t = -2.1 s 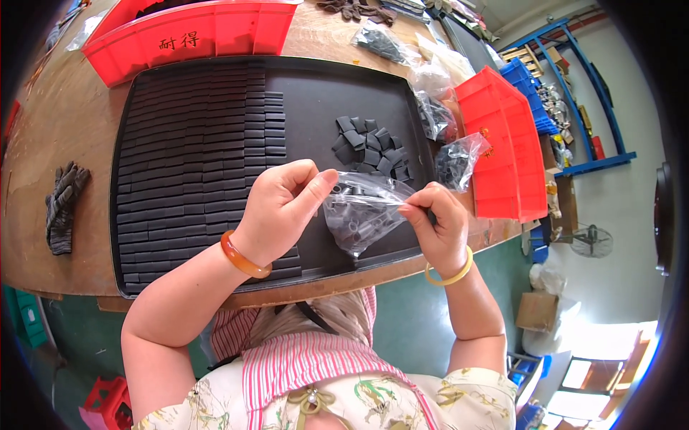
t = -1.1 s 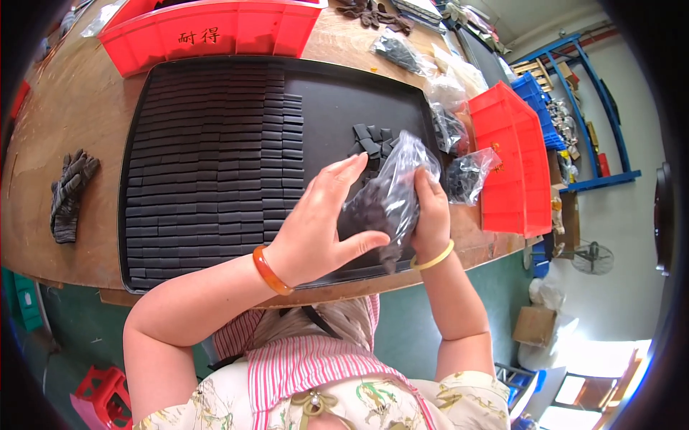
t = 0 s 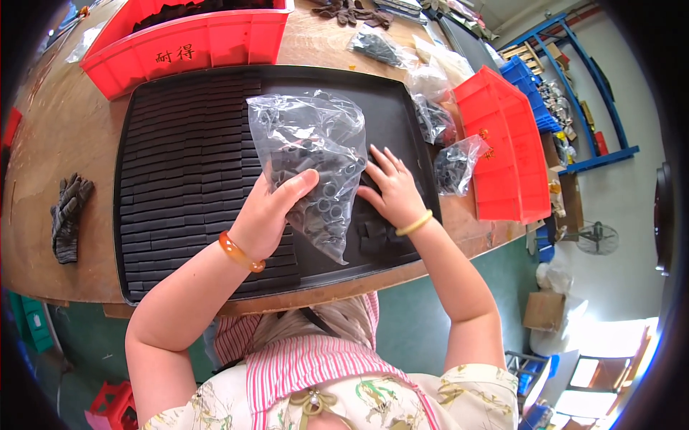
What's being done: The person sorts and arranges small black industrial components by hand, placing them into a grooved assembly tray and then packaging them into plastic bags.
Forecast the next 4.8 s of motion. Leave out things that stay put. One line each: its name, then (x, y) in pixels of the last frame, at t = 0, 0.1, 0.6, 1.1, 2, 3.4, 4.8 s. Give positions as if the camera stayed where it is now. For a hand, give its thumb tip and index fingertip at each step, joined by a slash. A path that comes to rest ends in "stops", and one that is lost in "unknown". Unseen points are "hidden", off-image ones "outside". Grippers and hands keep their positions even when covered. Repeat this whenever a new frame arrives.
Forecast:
clear plastic bag: (312, 167) (312, 166) (340, 195) (367, 186) (358, 133) (380, 103) (397, 99)
bunch of small black tubes: (318, 188) (317, 187) (340, 213) (367, 205) (353, 134) (356, 104) (356, 107)
left hand: (311, 172)/(318, 153) (309, 171)/(316, 152) (337, 202)/(341, 183) (350, 226)/(337, 179) (349, 224)/(348, 172) (351, 224)/(359, 197) (355, 227)/(362, 210)
right hand: (358, 191)/(361, 157) (363, 208)/(368, 172) (372, 235)/(376, 179) (389, 181)/(360, 182) (388, 141)/(391, 125) (410, 72)/(408, 77) (427, 70)/(428, 70)

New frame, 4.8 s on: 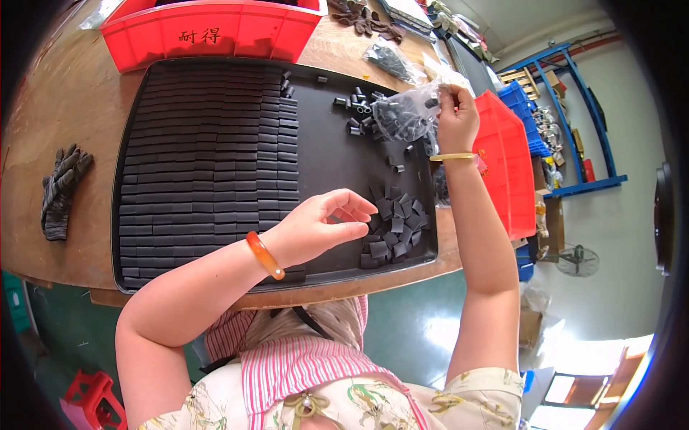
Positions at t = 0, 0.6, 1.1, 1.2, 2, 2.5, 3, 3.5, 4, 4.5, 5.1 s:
clear plastic bag: (407, 113) (404, 116) (415, 111) (410, 117) (422, 115) (429, 155) (369, 194) (264, 91) (238, 79) stops
bunch of small black tubes: (382, 116) (372, 121) (367, 126) (367, 126) (367, 126) (367, 126) (367, 126) (370, 117) (362, 122) stops
left hand: (366, 228)/(370, 213) (367, 231)/(371, 214) (365, 234)/(370, 216) (365, 233)/(369, 216) (343, 243)/(347, 232) (329, 252)/(336, 242) (361, 225)/(351, 172) (258, 115)/(273, 115) (233, 101)/(244, 94) (233, 98)/(245, 95) (231, 98)/(244, 101)
right hand: (438, 90)/(439, 90) (425, 106)/(435, 100) (449, 91)/(450, 84) (439, 93)/(441, 87) (461, 101)/(457, 96) (469, 157)/(464, 147) (411, 201)/(400, 191) (346, 144)/(359, 112) (375, 115)/(392, 97) (372, 139)/(387, 114) (360, 127)/(385, 108)

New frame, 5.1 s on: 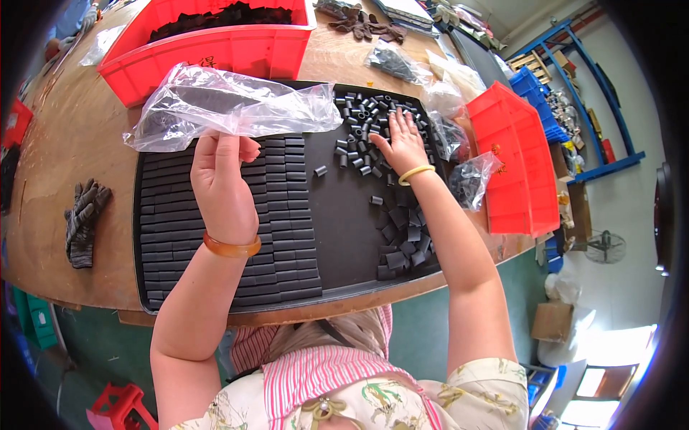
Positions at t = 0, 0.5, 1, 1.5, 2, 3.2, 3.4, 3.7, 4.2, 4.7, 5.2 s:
clear plastic bag: (229, 107) (234, 107) (233, 107) (237, 108) (239, 108) (238, 109) (231, 105) (220, 103) (215, 105) (219, 119) (224, 121)
bunch of small black tubes: (377, 131) (394, 132) (393, 132) (392, 133) (387, 135) (387, 135) (387, 135) (387, 135) (392, 130) (377, 136) (379, 135)
left hand: (229, 129)/(243, 130) (233, 130)/(249, 132) (233, 129)/(250, 132) (236, 129)/(252, 132) (237, 129)/(253, 133) (232, 127)/(245, 131) (227, 125)/(241, 128) (215, 123)/(229, 126) (206, 125)/(218, 125) (206, 135)/(214, 128) (212, 138)/(221, 132)
right hand: (371, 136)/(394, 113) (345, 142)/(368, 105) (341, 161)/(363, 119) (344, 185)/(361, 136) (365, 221)/(380, 171) (343, 225)/(351, 217) (362, 179)/(372, 175) (322, 178)/(324, 154) (333, 159)/(344, 125) (386, 163)/(417, 142) (384, 151)/(415, 127)

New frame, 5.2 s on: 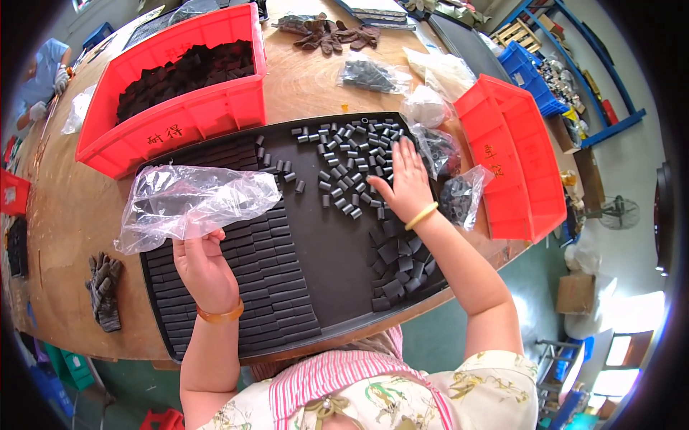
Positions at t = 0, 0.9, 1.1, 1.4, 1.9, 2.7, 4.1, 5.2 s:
clear plastic bag: (196, 204) (255, 226) (293, 236) (427, 203) (473, 222) (456, 110) hidden hidden
whitish stuffed plastic bag: (424, 106) (424, 106) (424, 106) (424, 106) (423, 106) (442, 127) (437, 118) (436, 108)
left hand: (190, 224)/(197, 215) (258, 237)/(267, 236) (295, 239)/(298, 232) (349, 172)/(354, 154) (408, 97)/(400, 95) (445, 103)/(446, 101) (465, 164)/(464, 155) (288, 212)/(259, 165)
right hand: (367, 179)/(397, 144) (312, 245)/(307, 186) (326, 241)/(316, 217) (435, 212)/(422, 230) (482, 220)/(481, 204) (456, 115)/(484, 74) (466, 111)/(468, 102) (358, 199)/(353, 170)

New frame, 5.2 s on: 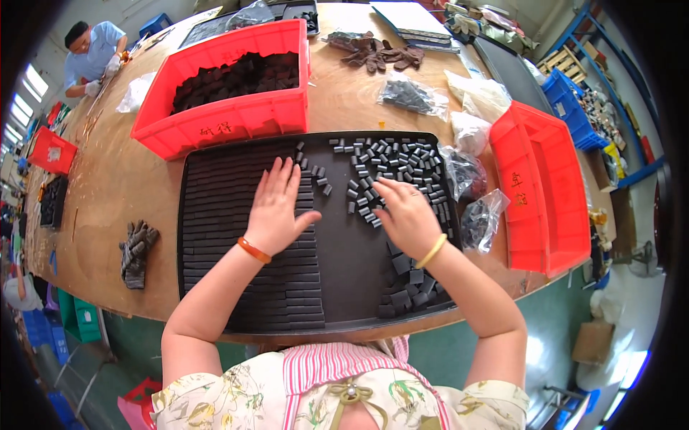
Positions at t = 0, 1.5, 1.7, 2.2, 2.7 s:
left hand: (316, 213)/(296, 168) (325, 231)/(301, 187) stops
right hand: (380, 210)/(378, 182) (321, 168)/(321, 161) (333, 181)/(334, 175) (349, 203)/(346, 194) (361, 200)/(359, 185)

